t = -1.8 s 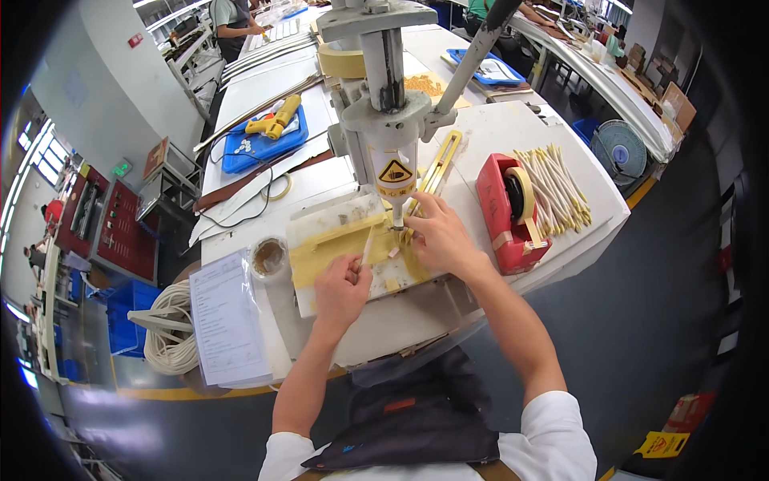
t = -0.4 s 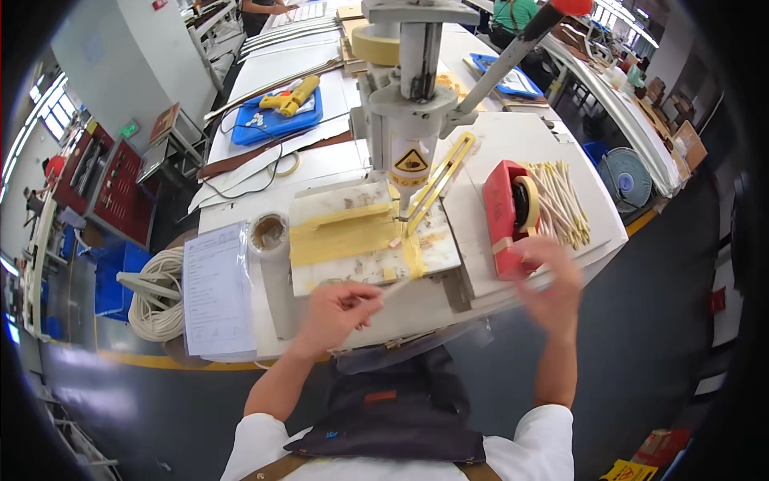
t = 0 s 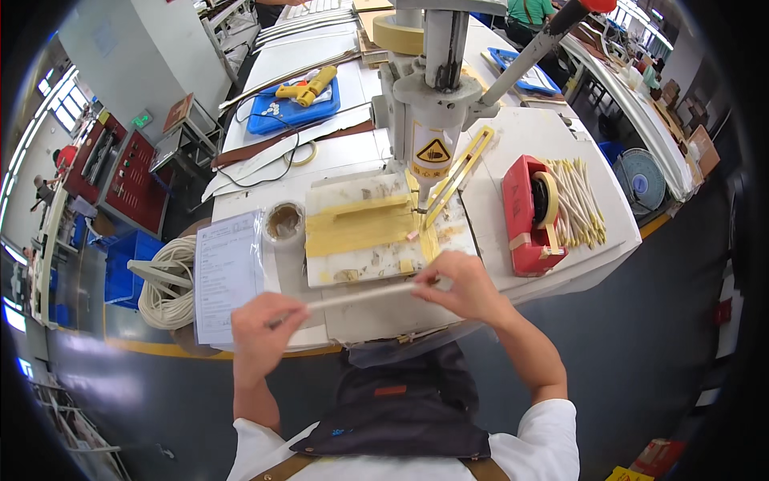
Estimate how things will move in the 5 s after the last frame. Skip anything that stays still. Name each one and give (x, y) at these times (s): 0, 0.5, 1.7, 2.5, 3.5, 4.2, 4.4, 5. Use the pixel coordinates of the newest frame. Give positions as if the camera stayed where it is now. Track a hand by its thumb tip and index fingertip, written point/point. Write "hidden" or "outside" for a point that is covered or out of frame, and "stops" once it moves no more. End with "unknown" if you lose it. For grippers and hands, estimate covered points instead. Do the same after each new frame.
long white cord: (342, 301) (337, 260) (431, 326) (460, 302) (464, 326) (479, 343) (477, 344) (477, 338)
strip of yellow masking tape: hidden hidden (546, 240) (551, 264) (448, 335) (465, 350) (468, 350) (465, 345)
left hand: (309, 314)/(308, 303) (299, 276)/(299, 269) (398, 351)/(404, 352) (434, 328)/(437, 329) (444, 340)/(452, 331) (461, 358)/(456, 348) (463, 361)/(456, 355) (452, 354)/(452, 341)
right hand: (416, 292)/(424, 283) (409, 257)/(414, 249) (552, 233)/(546, 243) (546, 271)/(543, 279) (454, 337)/(459, 339) (471, 346)/(470, 340) (474, 338)/(465, 336) (465, 354)/(463, 315)

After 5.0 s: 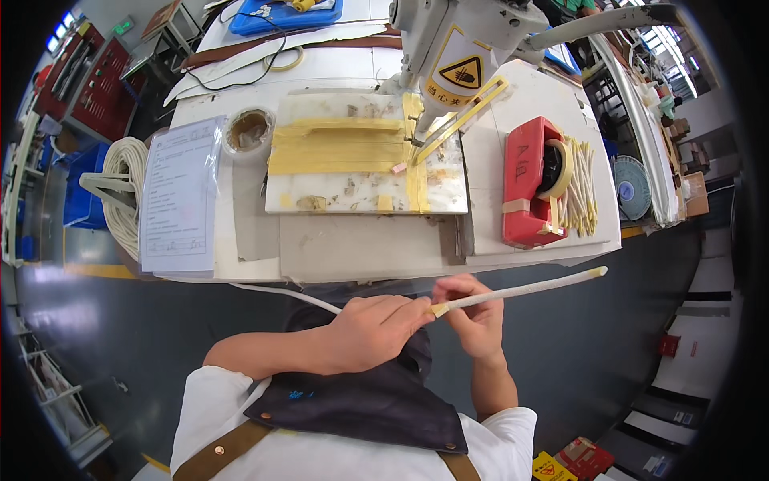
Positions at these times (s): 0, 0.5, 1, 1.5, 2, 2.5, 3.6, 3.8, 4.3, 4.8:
long white cord: (454, 304) (445, 306) (446, 306) (439, 294) (396, 233) (377, 169) (386, 173) stops
press lever with red knob: (601, 22) (601, 22) (601, 22) (601, 22) (601, 22) (601, 22) (601, 22) (601, 22) (601, 22) (617, 7)
strip of yellow masking tape: (440, 309) (427, 306) (432, 313) (425, 301) (419, 224) (402, 160) (404, 162) (404, 163) (411, 156) (410, 155)
left hand: (424, 318)/(427, 303) (409, 321)/(412, 304) (422, 321)/(419, 335) (417, 309)/(416, 304) (368, 257)/(366, 241) (360, 185)/(361, 177) (351, 206)/(370, 174) (353, 207)/(372, 175) (359, 203)/(372, 181) (360, 202)/(371, 185)
right hand: (436, 318)/(442, 273) (427, 311)/(431, 301) (430, 302)/(435, 278) (431, 307)/(425, 297) (472, 185)/(453, 189) (439, 128)/(447, 134) (444, 134)/(460, 121) stops

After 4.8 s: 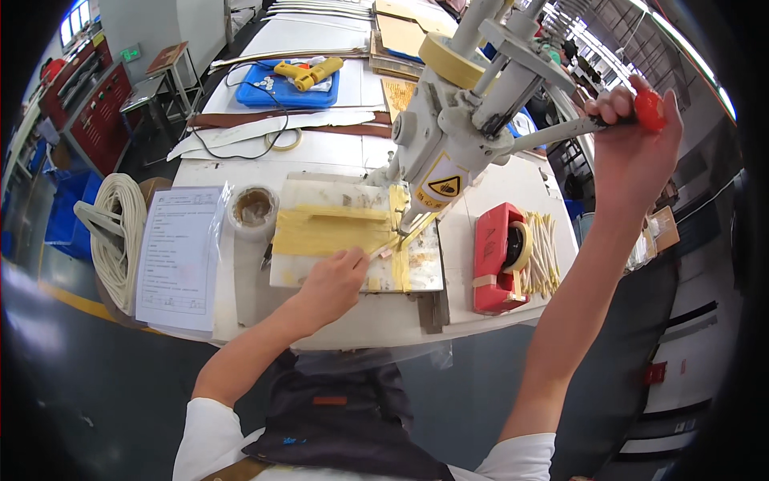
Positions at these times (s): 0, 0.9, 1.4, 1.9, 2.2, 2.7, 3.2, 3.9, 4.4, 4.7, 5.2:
long white cord: (376, 253) (355, 238) (353, 234) (350, 229) (337, 237) (363, 353) (366, 383) (362, 338) (363, 361) (349, 345) (309, 263)
press lever with red knob: (571, 129) (571, 132) (556, 134) stops
short white cord piece with taped ends: hidden (423, 217) (432, 208) (426, 214) (427, 279) (430, 327) (442, 330) (555, 247) hidden hidden hidden
left hand: (350, 280)/(361, 266) (346, 256)/(342, 241) (351, 253)/(347, 236) (350, 253)/(344, 228) (343, 262)/(342, 240) (397, 396)/(401, 388) (399, 396)/(403, 389) (377, 345)/(377, 353) (364, 373)/(361, 367) (336, 353)/(325, 342) (263, 268)/(261, 260)
right hand: (669, 104)/(628, 75) (679, 120)/(639, 89) (414, 239)/(412, 226) (415, 242)/(412, 235) (425, 278)/(432, 274) (455, 285)/(449, 268) (462, 304)/(459, 282) (565, 230)/(566, 224) (398, 374)/(395, 357) (396, 342)/(393, 333) (384, 273)/(386, 264)

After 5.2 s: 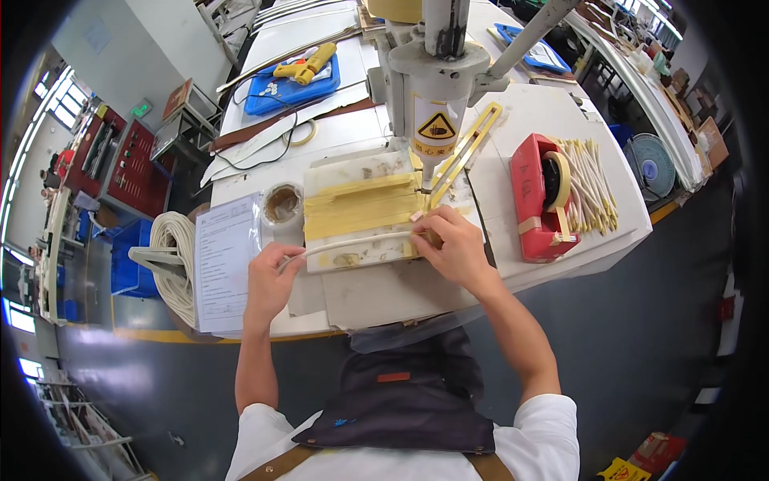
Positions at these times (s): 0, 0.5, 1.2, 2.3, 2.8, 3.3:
long white cord: (342, 244) (336, 244) (420, 302) (464, 306) (462, 320) (459, 331)
strip of yellow masking tape: hidden hidden (556, 221) (482, 334) (443, 328) (449, 336)
left hand: (301, 259)/(299, 252) (303, 259)/(303, 252) (386, 338)/(394, 335) (442, 323)/(447, 315) (438, 334)/(445, 323) (455, 344)/(445, 332)
right hand: (420, 238)/(420, 229) (422, 237)/(424, 230) (561, 228)/(556, 236) (487, 330)/(489, 333) (449, 333)/(449, 328) (463, 332)/(462, 324)

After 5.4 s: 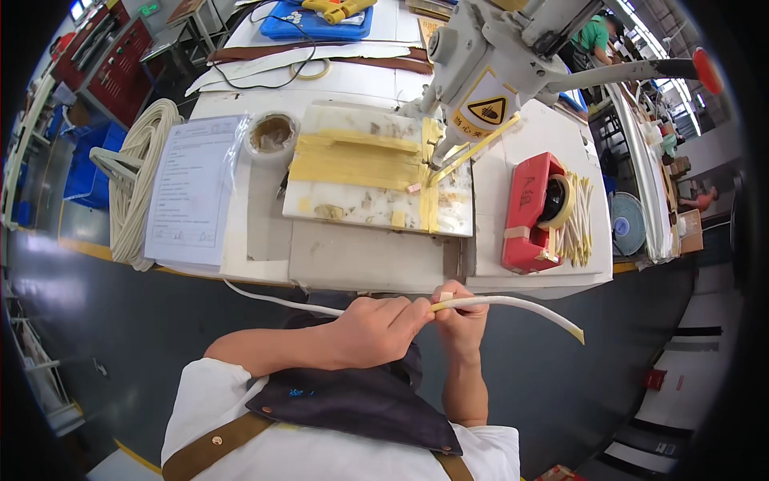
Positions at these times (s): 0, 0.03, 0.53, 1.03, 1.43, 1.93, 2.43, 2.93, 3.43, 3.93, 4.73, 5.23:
long white cord: (451, 304) (451, 304) (429, 274) (393, 223) (391, 194) (397, 191) (404, 187) (411, 185) (412, 184) (414, 182) (406, 184) (408, 183)
press lever with red knob: (625, 71) (625, 71) (625, 71) (625, 71) (625, 71) (625, 71) (625, 71) (625, 71) (625, 71) (625, 71) (610, 132) (630, 123)
strip of yellow masking tape: (439, 305) (439, 305) (412, 281) (402, 218) (411, 184) (414, 182) (419, 181) (426, 179) (426, 177) (431, 176) (419, 178) hidden
left hand: (427, 318)/(420, 314) (427, 317)/(420, 313) (403, 287)/(402, 289) (368, 245)/(370, 237) (363, 217)/(369, 209) (362, 215)/(386, 196) (367, 214)/(395, 188) (374, 212)/(400, 185) (378, 208)/(402, 187) (381, 203)/(395, 189) stops
right hand: (437, 317)/(435, 299) (437, 318)/(434, 302) (480, 247)/(468, 250) (476, 172)/(475, 163) (462, 147)/(469, 148) (459, 154)/(469, 150) (458, 159)/(474, 146) (460, 158)/(477, 145) (467, 152)/(483, 140) (468, 150)/(484, 137) (704, 238)/(682, 233) (721, 211)/(701, 186)

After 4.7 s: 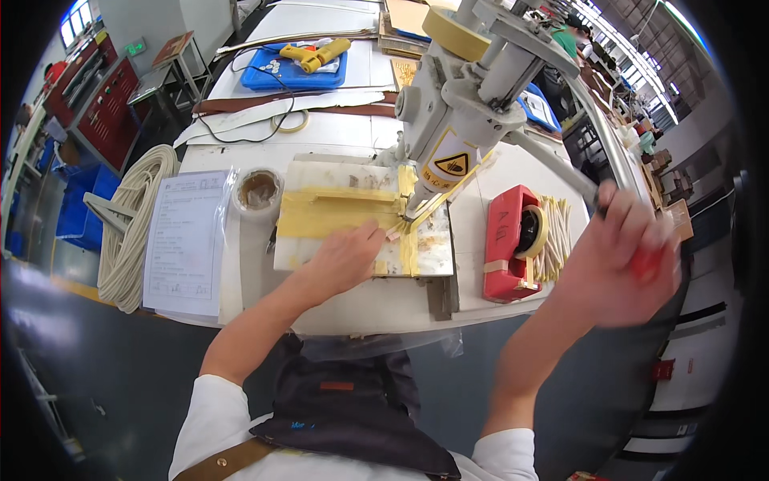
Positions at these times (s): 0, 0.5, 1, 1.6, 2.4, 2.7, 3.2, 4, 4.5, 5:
long white cord: (389, 231) (391, 230) (390, 231) (373, 216) (366, 222) (341, 261) (349, 316) (350, 310) (326, 300) (329, 318)
press lever with red knob: (567, 174) (589, 164) (552, 199) (608, 119) (586, 113) stops
short white cord piece with taped ends: hidden hidden hidden (447, 195) (441, 194) (432, 296) (387, 397) (386, 370) (382, 331) (567, 296)
left hand: (365, 250)/(375, 239) (367, 248)/(377, 238) (368, 249)/(378, 239) (371, 228)/(366, 218) (367, 229)/(360, 229) (367, 280)/(367, 266) (372, 331)/(383, 323) (369, 318)/(384, 317) (348, 307)/(357, 301) (343, 287)/(369, 295)
right hand: (673, 251)/(648, 253) (690, 220)/(665, 205) (609, 314)/(585, 306) (695, 80)/(657, 55) (428, 229)/(422, 216) (423, 293)/(436, 283) (383, 361)/(406, 335) (377, 351)/(392, 335) (381, 355)/(373, 329) (578, 279)/(566, 273)

